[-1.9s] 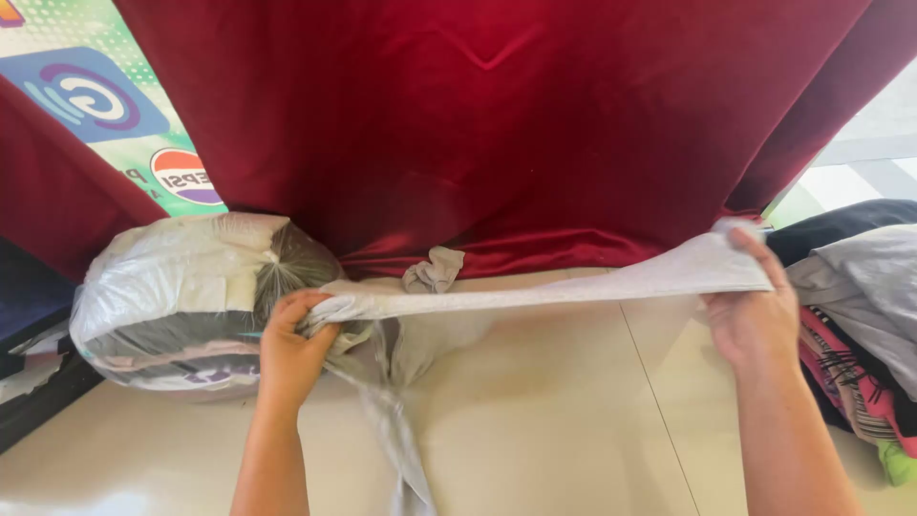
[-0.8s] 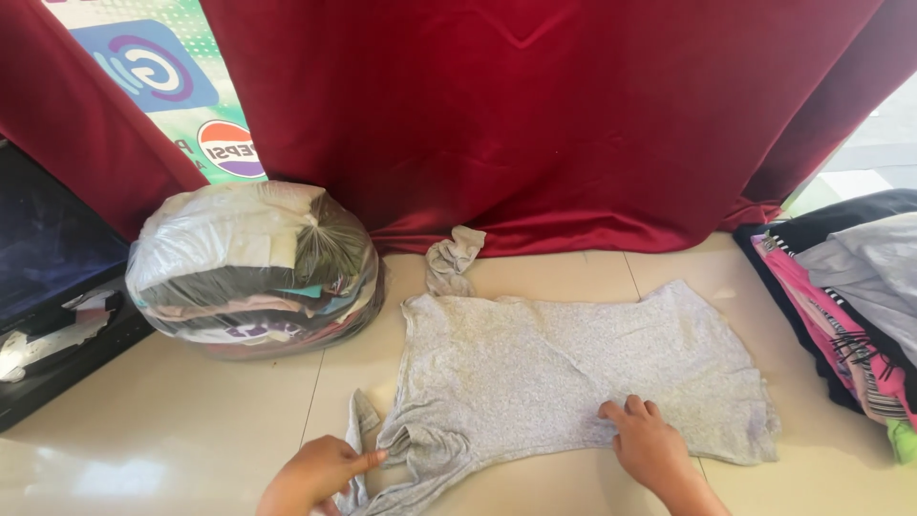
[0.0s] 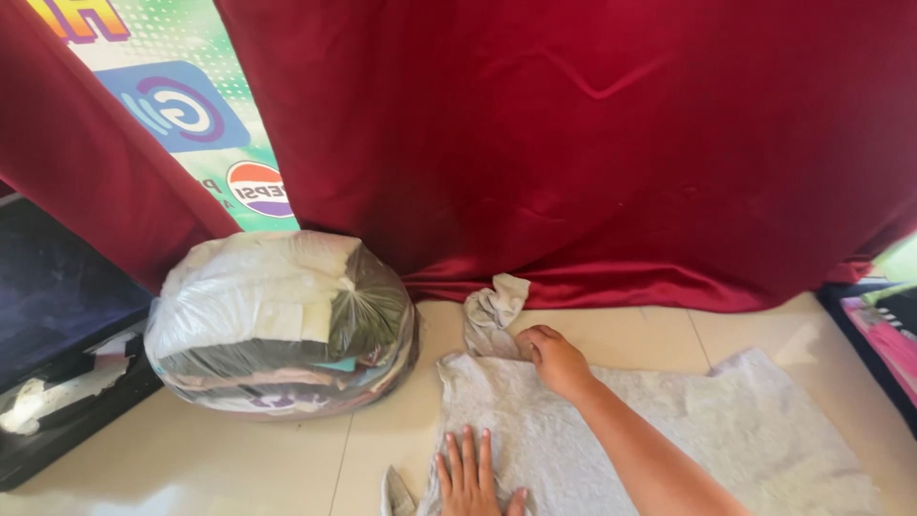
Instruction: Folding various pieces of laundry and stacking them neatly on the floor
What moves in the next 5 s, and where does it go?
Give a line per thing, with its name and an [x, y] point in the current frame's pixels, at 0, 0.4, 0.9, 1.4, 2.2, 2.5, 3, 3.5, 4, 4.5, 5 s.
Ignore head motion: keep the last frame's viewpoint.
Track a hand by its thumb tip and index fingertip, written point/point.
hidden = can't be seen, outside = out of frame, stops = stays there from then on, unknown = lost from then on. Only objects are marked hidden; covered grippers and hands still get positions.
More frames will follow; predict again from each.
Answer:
light gray long-sleeve shirt: [630, 437] [630, 414] [598, 426] [617, 454] [621, 448] [614, 450] [616, 463] [623, 479] [615, 463] [611, 449] [611, 451]
left hand: [528, 488]/[483, 435] [530, 479]/[483, 433] [541, 498]/[485, 432] [503, 461]/[456, 441] [512, 417]/[519, 391] outside/[528, 506] outside outside outside [480, 456]/[461, 426] [485, 492]/[466, 453]
right hand: [537, 352]/[522, 340] [489, 318]/[499, 331] [619, 359]/[620, 324] [725, 450]/[748, 414] [755, 453]/[757, 416] outside/[681, 484] outside outside outside [778, 473]/[774, 452] [754, 490]/[763, 483]

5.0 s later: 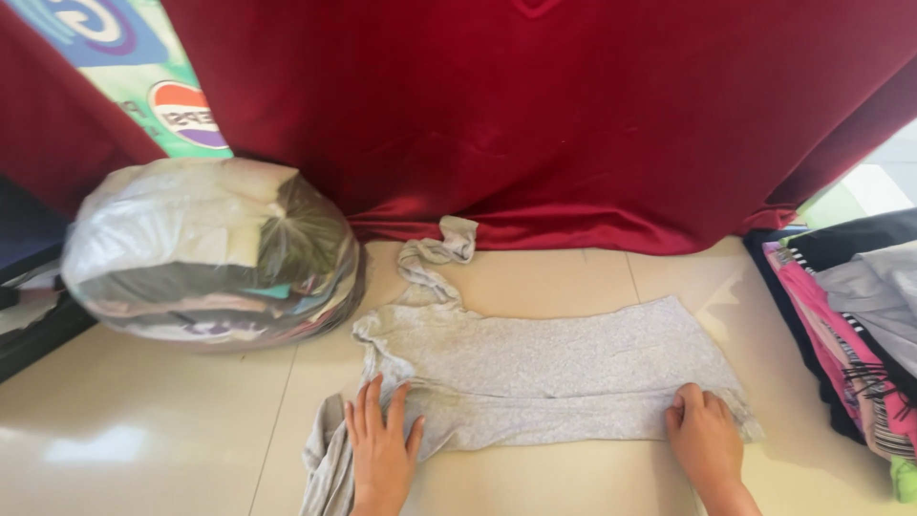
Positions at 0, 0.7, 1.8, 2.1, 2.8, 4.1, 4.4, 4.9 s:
light gray long-sleeve shirt: [545, 383] [539, 391] [559, 369] [571, 425] [565, 455] [550, 464] [560, 460] [551, 446]
left hand: [423, 421]/[404, 385] [314, 398]/[312, 385] [483, 396]/[477, 348] [477, 461]/[480, 410] [431, 477]/[426, 455] [426, 501]/[416, 484] [423, 449]/[384, 400] [391, 419]/[376, 404]
right hand: [674, 415]/[682, 408] [697, 402]/[701, 392] [655, 361]/[677, 332] [675, 421]/[698, 382] [378, 424]/[349, 402] [486, 261]/[466, 251] [490, 200]/[475, 191] [513, 215]/[505, 194]

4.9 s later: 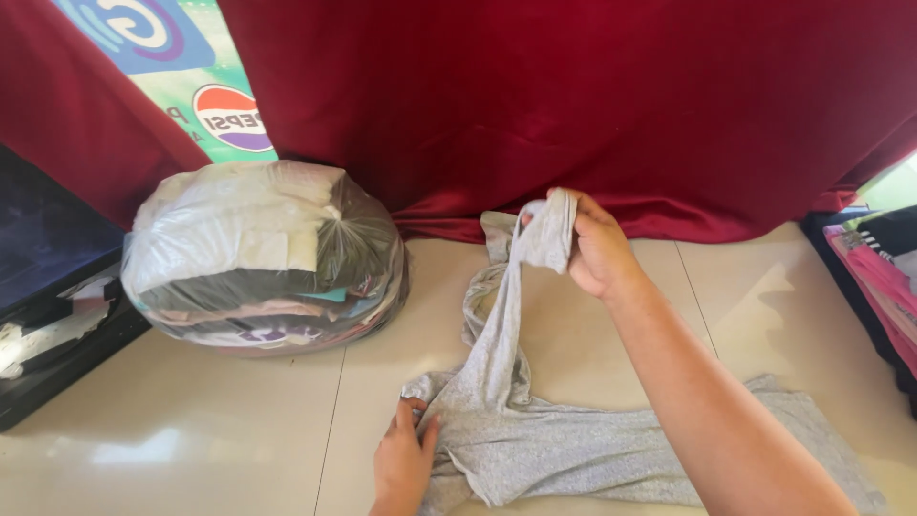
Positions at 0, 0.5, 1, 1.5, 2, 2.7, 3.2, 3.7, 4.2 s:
light gray long-sleeve shirt: [609, 451] [623, 458] [611, 449] [614, 452] [602, 444] [613, 454] [582, 429] [596, 427] [612, 448]
left hand: [435, 424]/[419, 409] [511, 455]/[508, 422] [490, 440]/[480, 407] [468, 425]/[466, 407] [470, 431]/[471, 413] [470, 441]/[471, 421] [490, 421]/[463, 373] stops
right hand: [561, 213]/[552, 192] [758, 319]/[728, 262] [804, 467]/[796, 444] [844, 491]/[819, 488] [781, 452]/[770, 439] [755, 429]/[737, 403] [514, 295]/[501, 254] [540, 304]/[530, 282] [743, 339]/[726, 316]

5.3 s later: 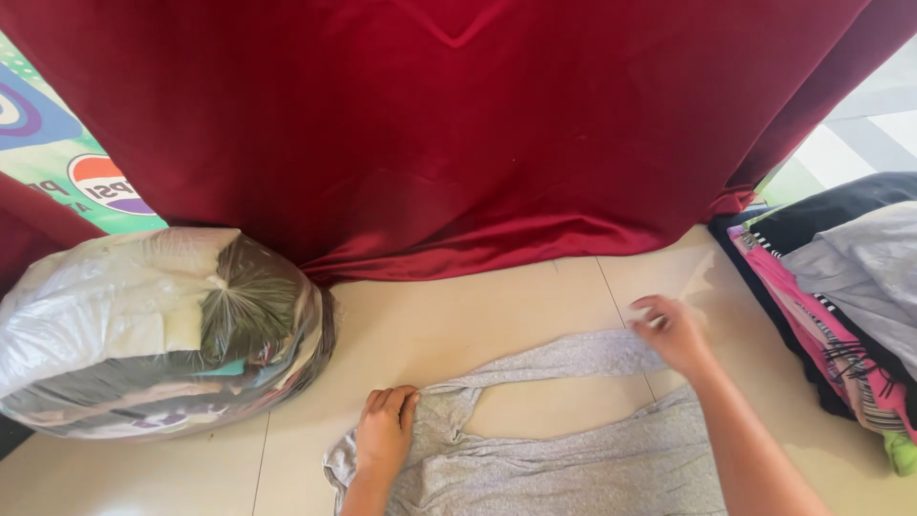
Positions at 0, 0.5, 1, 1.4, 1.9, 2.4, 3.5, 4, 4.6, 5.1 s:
light gray long-sleeve shirt: [552, 473] [560, 483] outside outside outside outside outside outside outside outside
left hand: [415, 399]/[412, 394] [412, 416]/[412, 398] [386, 447]/[383, 434] outside [471, 490]/[481, 479] [496, 494]/[461, 444] outside/[434, 488] outside/[384, 491] [408, 508]/[360, 468] unknown
right hand: [636, 329]/[632, 311] [615, 364]/[604, 345] [743, 397]/[739, 384] [764, 510]/[742, 472] [779, 460]/[766, 433] [772, 497]/[756, 478] [699, 447]/[689, 416] outside/[461, 472] outside/[541, 501] outside/[601, 488]

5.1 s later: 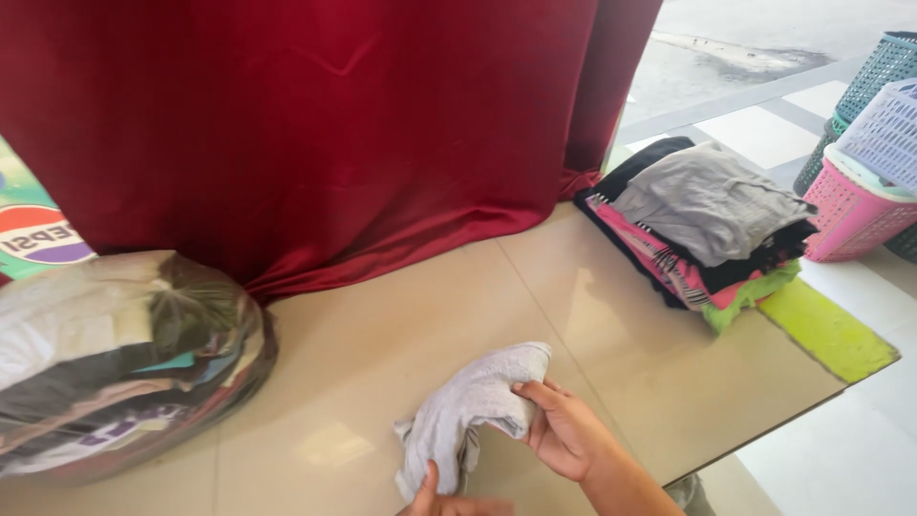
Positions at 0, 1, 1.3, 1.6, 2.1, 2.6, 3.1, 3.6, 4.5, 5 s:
light gray long-sleeve shirt: [470, 406] [765, 165] [722, 202] [734, 201] [694, 191] stops
right hand: [523, 395]/[510, 381] [826, 239]/[806, 216] [768, 262]/[749, 251] [791, 270]/[773, 265] [774, 382]/[761, 367] outside outside outside outside outside

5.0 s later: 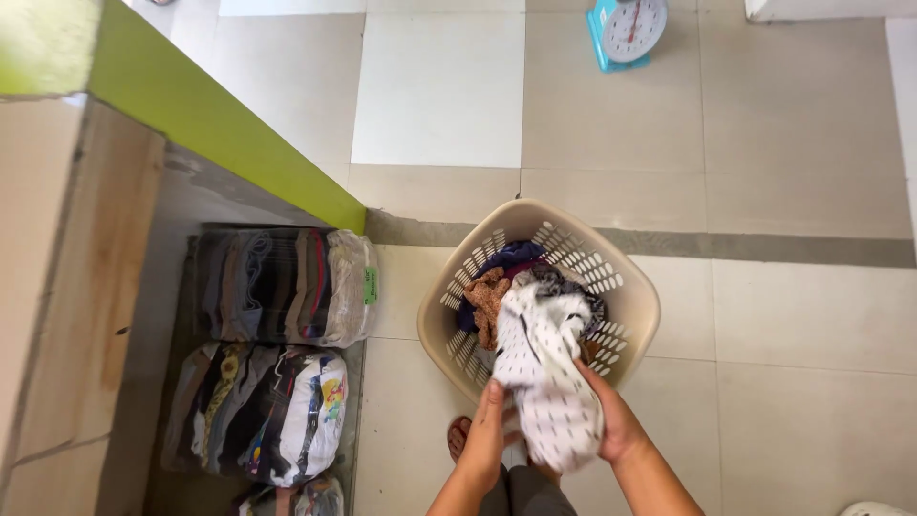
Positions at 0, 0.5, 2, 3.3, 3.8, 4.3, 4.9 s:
black lace and white polka-dot top: [547, 373] [510, 437] outside outside outside outside outside
left hand: [497, 385]/[504, 376] [496, 447]/[501, 413] outside outside outside outside outside
right hand: [580, 369]/[546, 370] [591, 371]/[569, 363] outside outside outside outside outside

